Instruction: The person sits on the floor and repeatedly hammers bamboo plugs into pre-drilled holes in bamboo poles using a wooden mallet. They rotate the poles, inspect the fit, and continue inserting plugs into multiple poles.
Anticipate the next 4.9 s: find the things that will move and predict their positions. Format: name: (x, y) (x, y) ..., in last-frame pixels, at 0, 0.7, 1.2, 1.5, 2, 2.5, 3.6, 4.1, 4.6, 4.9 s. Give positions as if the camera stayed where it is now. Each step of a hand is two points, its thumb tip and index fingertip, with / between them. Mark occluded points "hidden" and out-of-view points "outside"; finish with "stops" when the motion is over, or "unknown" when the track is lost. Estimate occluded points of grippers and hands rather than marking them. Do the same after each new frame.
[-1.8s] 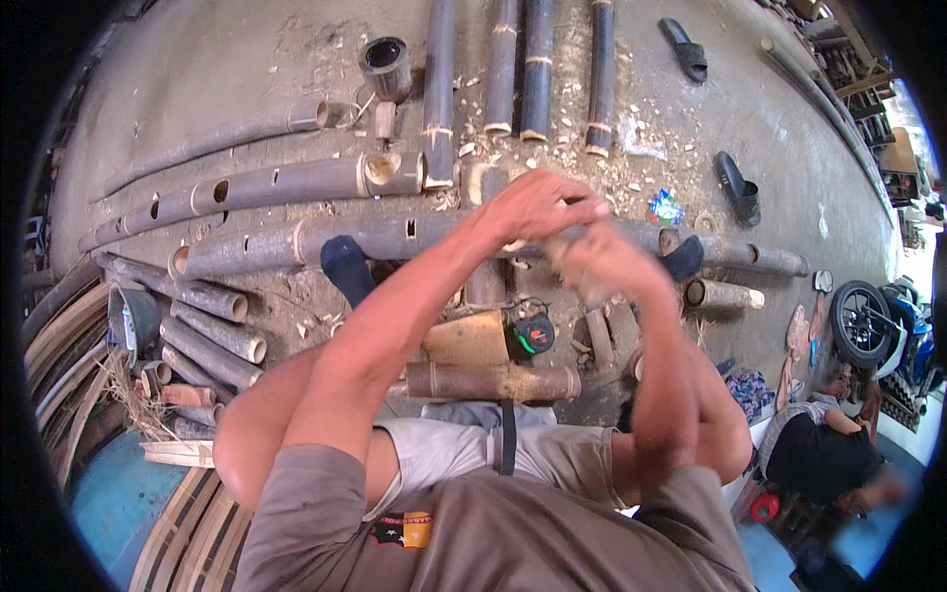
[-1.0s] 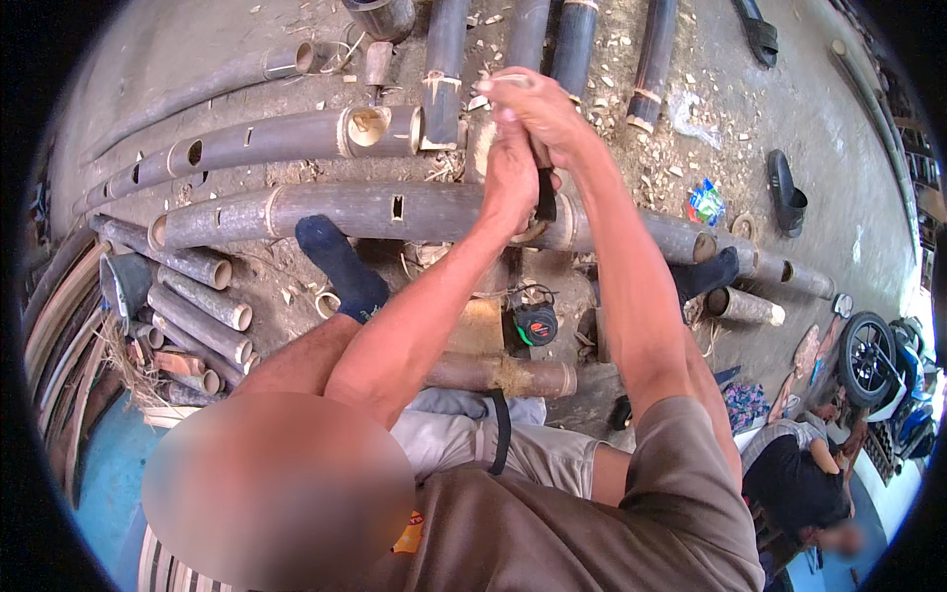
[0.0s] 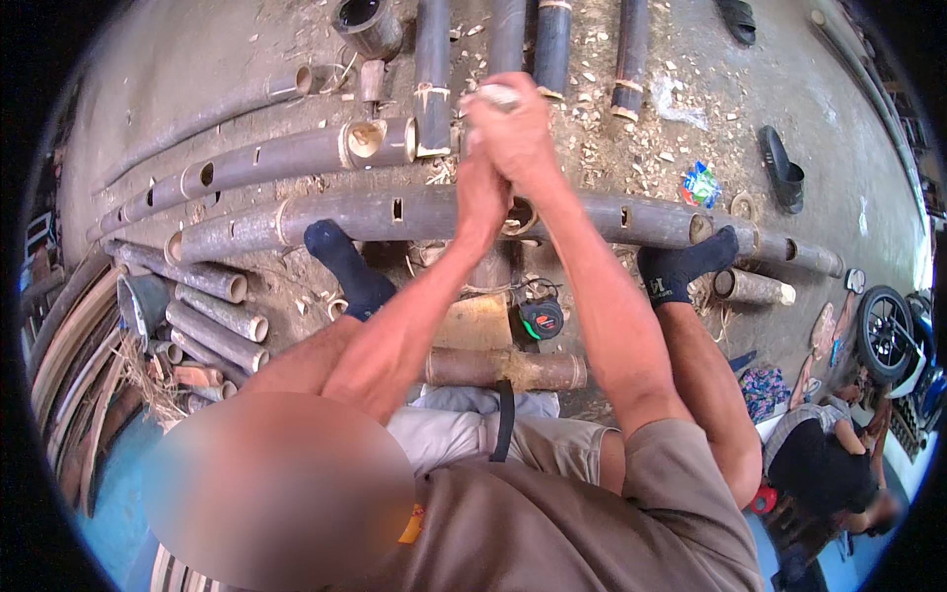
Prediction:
curved carving knife with wooden handle: (505, 148) (462, 218) (506, 164) (574, 210) (504, 154) (508, 154) (451, 233) (574, 184) (520, 153) (449, 223)
left hand: (493, 131)/(510, 171) (462, 175)/(479, 166) (462, 127)/(515, 144) (596, 154)/(570, 204) (486, 133)/(507, 170) (474, 128)/(517, 147) (427, 211)/(468, 200) (573, 141)/(564, 197) (524, 131)/(523, 173) (436, 207)/(464, 192)
right hand: (464, 115)/(479, 97) (389, 191)/(391, 163) (436, 117)/(446, 106) (603, 131)/(605, 136) (470, 103)/(487, 92) (433, 116)/(440, 107) (376, 214)/(374, 193) (578, 109)/(580, 120) (507, 82)/(506, 92) (375, 217)/(377, 196)

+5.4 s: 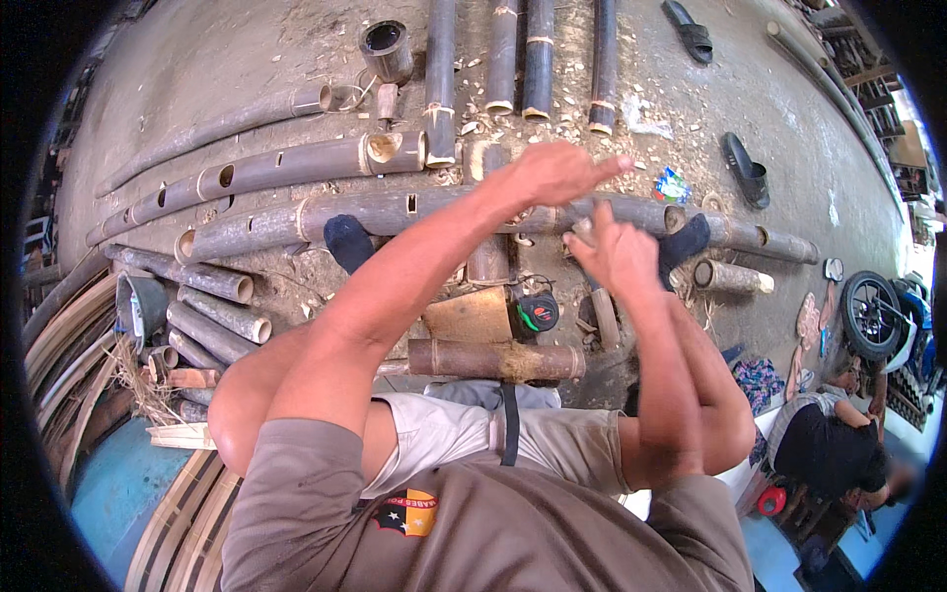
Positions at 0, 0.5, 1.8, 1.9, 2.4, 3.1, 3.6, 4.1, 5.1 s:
curved carving knife with wooden handle: (583, 228) (503, 257) (486, 249) (504, 261) (475, 238) (535, 251) (533, 232) (459, 242) (523, 287)
short dark bamboo pole: (441, 74) (441, 74) (441, 74) (441, 74) (441, 74) (441, 74) (441, 74) (441, 74) (440, 10)
left hand: (608, 154)/(572, 178) (519, 244)/(498, 188) (483, 239)/(476, 187) (492, 239)/(484, 185) (489, 213)/(484, 188) (520, 221)/(482, 190) (479, 190)/(467, 184) (454, 169)/(457, 167) (471, 80)/(465, 88)
right hand: (571, 239)/(593, 216) (481, 263)/(491, 256) (469, 247)/(475, 249) (490, 269)/(500, 265) (480, 204)/(476, 214) (523, 260)/(532, 255) (528, 251)/(536, 238) (471, 202)/(467, 212) (514, 288)/(526, 290)

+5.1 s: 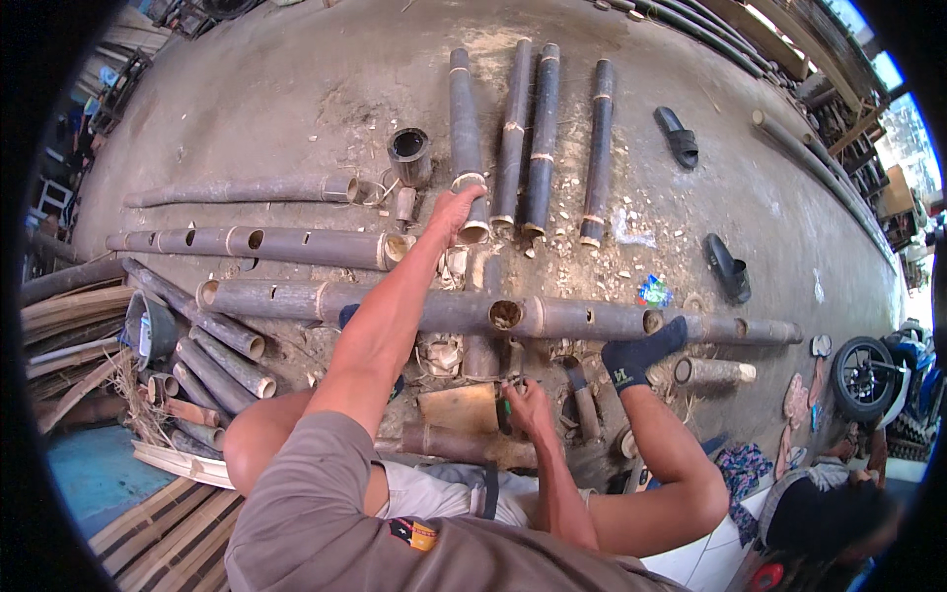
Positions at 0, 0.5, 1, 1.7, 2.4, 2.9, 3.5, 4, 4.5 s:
curved carving knife with wooden handle: (516, 383) (516, 381) (515, 392) (524, 392) (577, 316) (515, 263) (524, 270) (559, 315) (513, 267)
short dark bamboo pole: (466, 136) (511, 188) (480, 223) (512, 170) (463, 201) stops
left hand: (486, 193)/(481, 199) (537, 234)/(509, 199) (530, 305)/(512, 275) (526, 212)/(488, 193) (521, 205)/(506, 200) (493, 225)/(520, 261) (503, 237)/(529, 266) (574, 281)/(567, 316) (501, 239)/(515, 277)
right hand: (508, 383)/(519, 386) (505, 387)/(520, 387) (503, 394)/(519, 395) (519, 409)/(538, 383) (579, 287)/(600, 281) (484, 212)/(485, 210) (488, 226)/(491, 223) (586, 264)/(587, 264) (504, 221)/(520, 216)

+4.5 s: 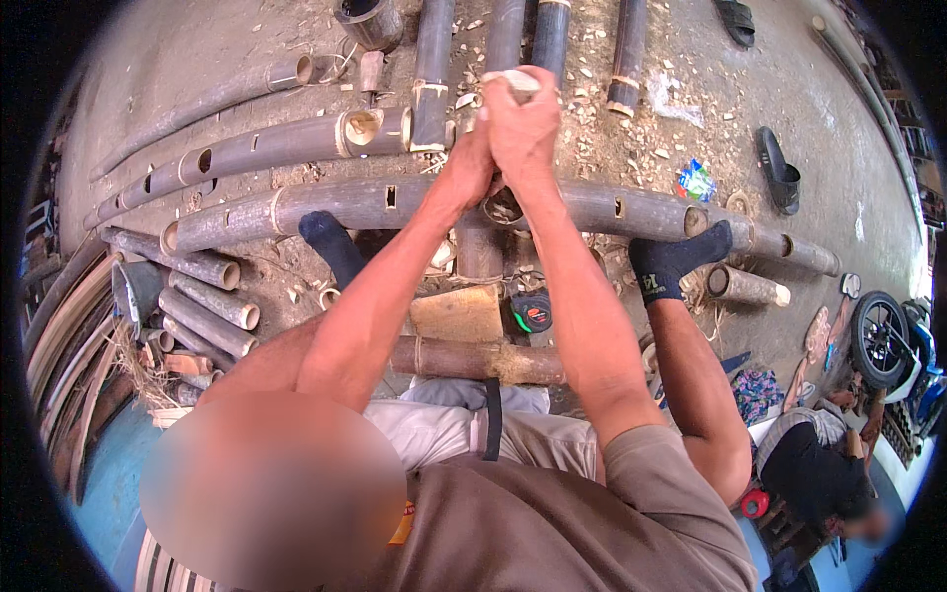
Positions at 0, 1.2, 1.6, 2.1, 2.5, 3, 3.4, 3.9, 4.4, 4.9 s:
curved carving knife with wooden handle: (511, 141) (451, 228) (466, 187) (527, 159) (576, 209) (506, 147) (434, 225) (532, 158) (567, 170) (564, 273)
left hand: (491, 105)/(516, 152) (440, 170)/(468, 170) (443, 171)/(477, 175) (496, 103)/(532, 153) (598, 170)/(556, 213) (514, 130)/(504, 154) (434, 205)/(461, 198) (521, 122)/(536, 166) (591, 144)/(549, 172) (512, 108)/(486, 93)
right hand: (494, 80)/(518, 73) (385, 175)/(382, 164) (389, 163)/(390, 152) (496, 89)/(511, 86) (617, 160)/(628, 161) (497, 82)/(492, 88) (370, 221)/(365, 208) (522, 88)/(546, 90) (614, 148)/(626, 140) (536, 287)/(552, 283)

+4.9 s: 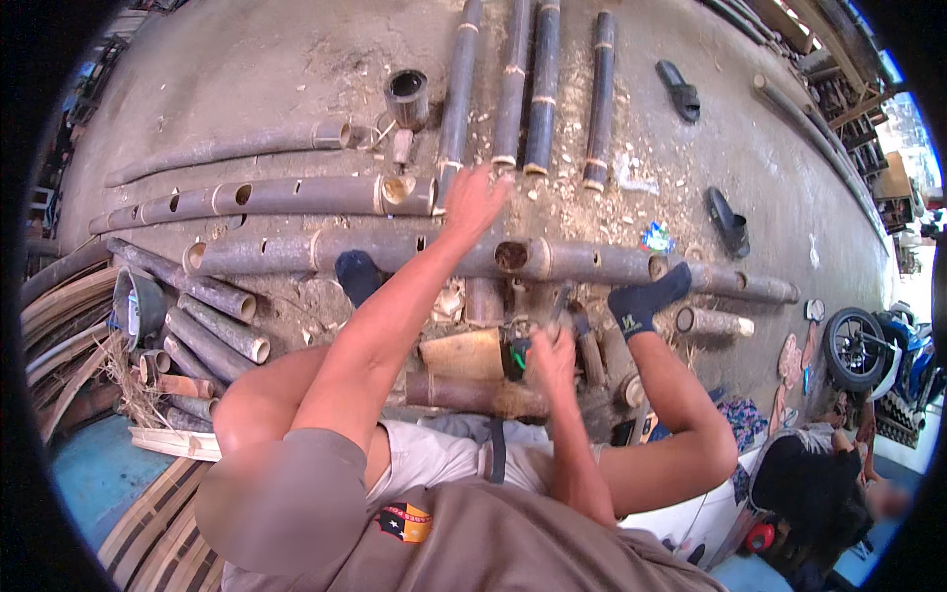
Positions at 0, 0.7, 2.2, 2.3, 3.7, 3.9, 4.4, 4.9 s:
curved carving knife with wooden handle: (553, 329) (551, 334) (562, 352) stops
short dark bamboo pole: (460, 98) (465, 77) (550, 130) (625, 184) (689, 71) (668, 60) (713, 60) (631, 67)
brown bamboo mallet: (476, 395) (476, 395) (476, 395) (476, 395) (508, 390) (618, 509) (646, 539) hidden
left hand: (518, 185)/(497, 174) (490, 141)/(478, 146) (578, 214)/(538, 164) (592, 227)/(552, 172) (657, 203)/(618, 123) (647, 192)/(610, 97) (651, 209)/(626, 121) (614, 185)/(580, 107)
right hand: (535, 330)/(546, 331) (536, 339)/(559, 338) (727, 179)/(700, 84) unknown

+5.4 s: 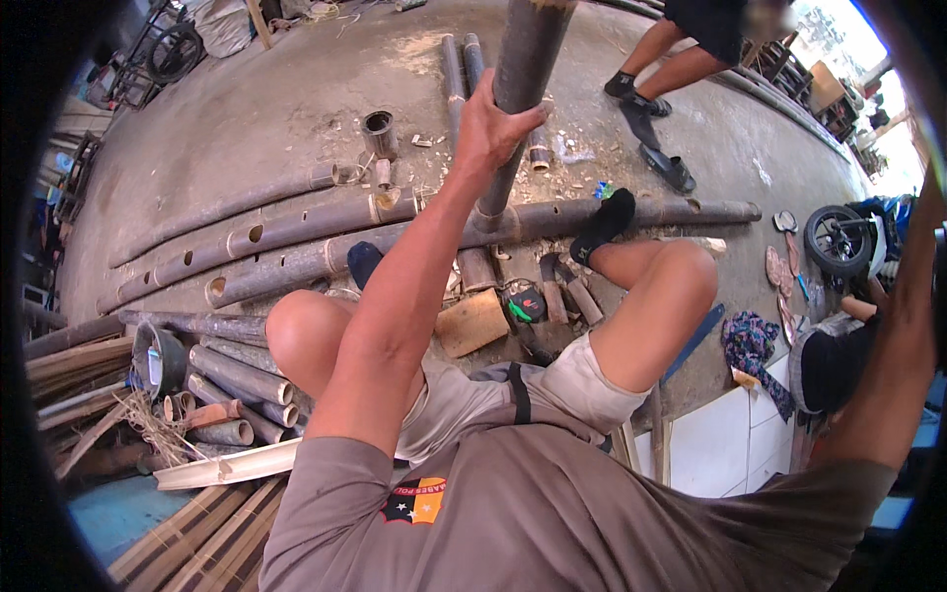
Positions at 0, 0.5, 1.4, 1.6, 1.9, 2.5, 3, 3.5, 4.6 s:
short dark bamboo pole: (519, 81) (517, 86) (514, 78) (512, 81) (508, 81) (546, 83) (574, 89) (507, 90) (511, 72)
brown bamboo mallet: (767, 18) (830, 92) (841, 88) (858, 118) (820, 97) hidden hidden hidden hidden
left hand: (545, 111)/(514, 86) (545, 116)/(512, 89) (535, 134)/(510, 109) (534, 136)/(510, 110) (526, 150)/(505, 127) (527, 181)/(502, 157) (536, 177)/(523, 136) (510, 187)/(506, 160) (512, 171)/(492, 133)
right hand: (846, 208)/(873, 155) (850, 214)/(874, 171) (807, 17)/(821, 6) outside (794, 123)/(830, 60) (583, 361)/(607, 337) (504, 131)/(524, 88) (482, 122)/(486, 83) (489, 102)/(508, 64)

